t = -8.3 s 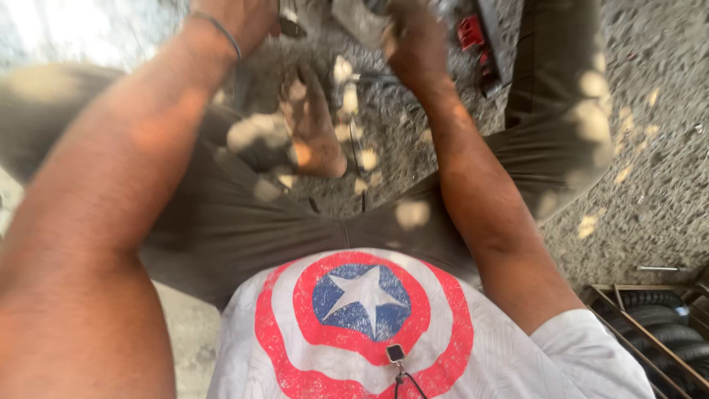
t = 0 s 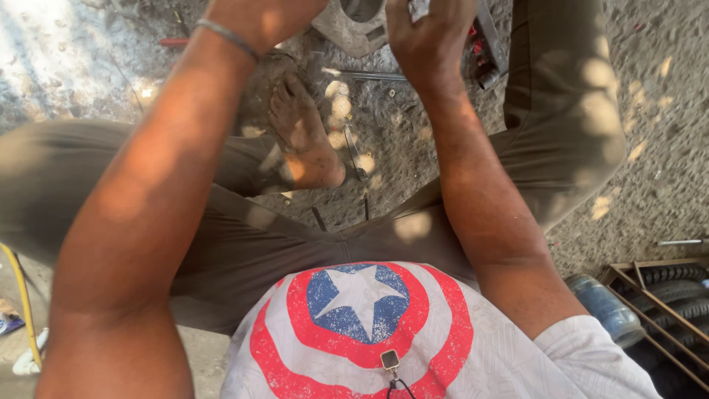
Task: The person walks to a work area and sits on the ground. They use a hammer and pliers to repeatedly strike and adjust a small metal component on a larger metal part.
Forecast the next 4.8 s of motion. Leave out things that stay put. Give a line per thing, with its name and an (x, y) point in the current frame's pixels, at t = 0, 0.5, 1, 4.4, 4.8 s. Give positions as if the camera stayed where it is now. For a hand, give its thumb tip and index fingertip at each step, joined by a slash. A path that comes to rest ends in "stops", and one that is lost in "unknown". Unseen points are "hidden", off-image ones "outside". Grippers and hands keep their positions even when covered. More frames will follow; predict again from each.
right hand: outside/(397, 2) (384, 10)/(390, 11) (386, 26)/(387, 23) (401, 16)/(405, 16) (393, 18)/(398, 19)

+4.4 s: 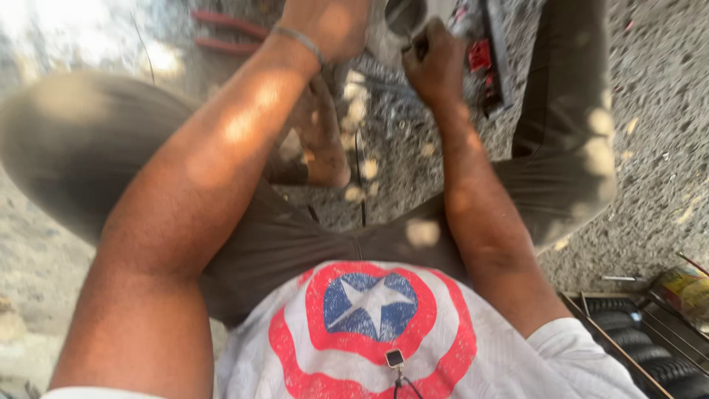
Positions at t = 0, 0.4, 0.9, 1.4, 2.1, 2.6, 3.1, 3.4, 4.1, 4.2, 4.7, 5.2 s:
metal-handled hammer: (385, 89) (385, 89) (385, 89) (385, 89) (385, 89) (382, 95) outside (390, 7) outside (430, 6) outside outside
small metal pin: hidden (426, 1) (401, 9) (397, 24) outside outside stops
left hand: (352, 27)/(353, 17) (352, 30)/(351, 22) (401, 22)/(404, 10) (393, 26)/(394, 15) (391, 3)/outside outside outside outside outside outside outside outside
right hand: (421, 37)/(426, 38) (415, 37)/(421, 39) (398, 32)/(414, 26) (392, 23)/(411, 18) (379, 77)/(390, 72) (383, 102)/(389, 89) (423, 59)/(421, 84) (402, 51)/(397, 70) (429, 53)/(420, 69) (419, 59)/(412, 59) (432, 51)/(423, 69) (431, 53)/(421, 69)

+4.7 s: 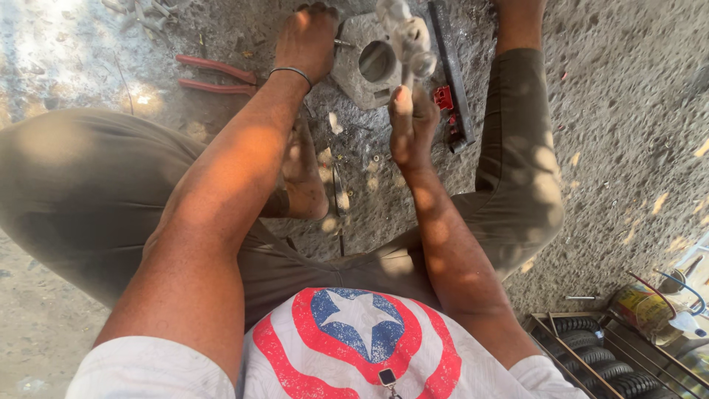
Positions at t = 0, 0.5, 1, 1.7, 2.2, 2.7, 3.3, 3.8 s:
metal-handled hammer: (409, 53) (414, 55) (386, 56) (372, 54) (396, 45) (392, 42) (384, 50) (376, 53)
right hand: (402, 94)/(394, 109) (401, 96)/(392, 109) (380, 89)/(373, 101) (375, 88)/(375, 108) (389, 83)/(385, 106) (385, 80)/(381, 103) (382, 84)/(376, 109) (376, 85)/(374, 108)

